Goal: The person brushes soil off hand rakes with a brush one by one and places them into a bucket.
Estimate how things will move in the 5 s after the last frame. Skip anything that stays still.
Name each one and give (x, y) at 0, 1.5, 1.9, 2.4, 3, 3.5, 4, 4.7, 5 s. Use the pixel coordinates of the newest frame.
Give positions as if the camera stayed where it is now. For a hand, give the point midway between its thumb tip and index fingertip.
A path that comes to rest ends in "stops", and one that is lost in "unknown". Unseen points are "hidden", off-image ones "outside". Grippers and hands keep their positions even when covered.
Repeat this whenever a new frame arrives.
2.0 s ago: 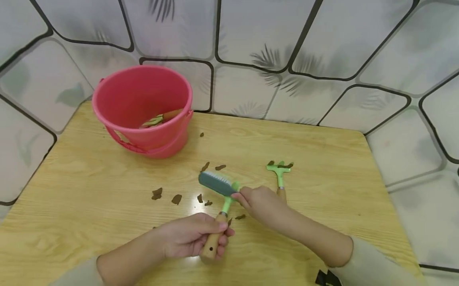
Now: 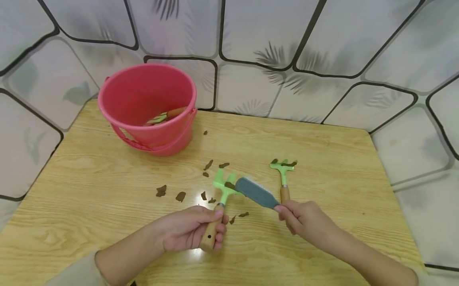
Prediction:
blue-gray brush: (263, 196) (241, 169) (253, 183) (250, 191) (224, 151) (243, 148) (265, 164) (273, 201) (272, 194)
green hand rake with wooden handle: (221, 205) (226, 210) (220, 207) (220, 208) (226, 216) (221, 207) (207, 200) (200, 194) (203, 199)
left hand: (225, 217) (232, 218) (226, 214) (223, 222) (229, 234) (223, 219) (203, 196) (198, 193) (199, 193)
right hand: (276, 216) (256, 185) (269, 199) (266, 206) (238, 172) (259, 166) (281, 183) (291, 215) (287, 211)

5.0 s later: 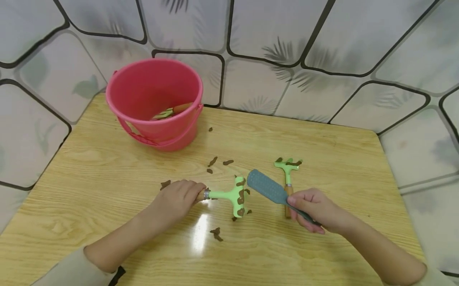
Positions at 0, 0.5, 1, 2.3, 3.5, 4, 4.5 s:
blue-gray brush: (276, 192) (271, 198) (254, 195) (267, 176) (256, 163) (257, 202) hidden
green hand rake with wooden handle: (207, 195) (206, 185) (210, 188) (201, 177) (202, 187) (198, 182) (222, 207)
left hand: (203, 189) (200, 184) (205, 191) (199, 179) (200, 189) (197, 185) (218, 206)
right hand: (292, 210) (283, 217) (261, 215) (276, 195) (264, 178) (271, 221) unknown

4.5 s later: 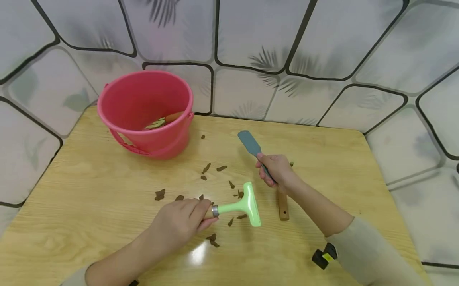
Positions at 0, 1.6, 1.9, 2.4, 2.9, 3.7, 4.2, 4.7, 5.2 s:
blue-gray brush: hidden (227, 197) (243, 177) (263, 172) (272, 167) (276, 170) (277, 169) (275, 170) (279, 169)
green hand rake with wooden handle: (215, 211) (219, 211) (208, 207) (196, 195) (176, 168) (150, 111) (146, 112) (148, 114) (150, 123)
left hand: (211, 209) (211, 208) (205, 204) (193, 195) (179, 177) (153, 115) (151, 101) (150, 103) (208, 147)

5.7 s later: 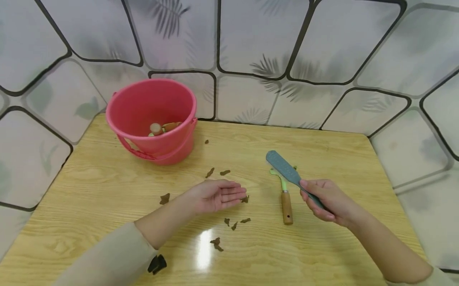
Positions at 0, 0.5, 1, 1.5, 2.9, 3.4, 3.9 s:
blue-gray brush: (290, 173) (314, 176) (330, 181) (330, 184) (328, 185) (302, 201) (280, 205)
green hand rake with wooden handle: (285, 191) (285, 191) (285, 191) (289, 190) (281, 188) (261, 203) (252, 213)
left hand: (237, 184) (263, 193) (280, 194) (290, 200) (283, 198) (262, 219) (252, 230)
right hand: (304, 191) (325, 194) (342, 199) (342, 203) (340, 203) (320, 218) (297, 221)

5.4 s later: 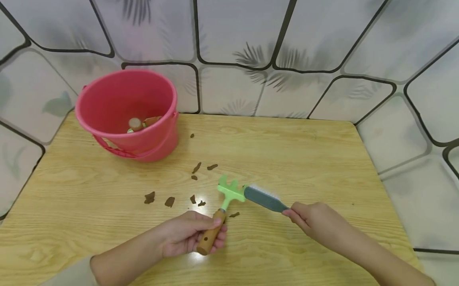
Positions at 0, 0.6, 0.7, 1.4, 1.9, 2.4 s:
blue-gray brush: (272, 203) (219, 190) (215, 186) (259, 186) (273, 201) (265, 196)
green hand rake with wooden handle: (222, 211) (229, 216) (224, 213) (211, 207) (198, 193) (194, 183)
left hand: (225, 227) (229, 239) (224, 235) (200, 200) (190, 183) (187, 179)
right hand: (291, 219) (244, 208) (242, 206) (274, 208) (292, 214) (281, 211)

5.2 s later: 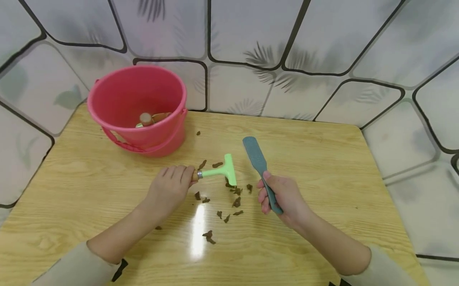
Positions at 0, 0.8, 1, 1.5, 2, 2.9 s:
blue-gray brush: (259, 162) (256, 152) (255, 150) (264, 160) (281, 160) (307, 166)
green hand rake with wooden handle: (199, 175) (218, 177) (203, 175) (191, 167) (170, 152) (106, 93)
left hand: (195, 172) (209, 172) (198, 173) (185, 167) (161, 150) (96, 102)

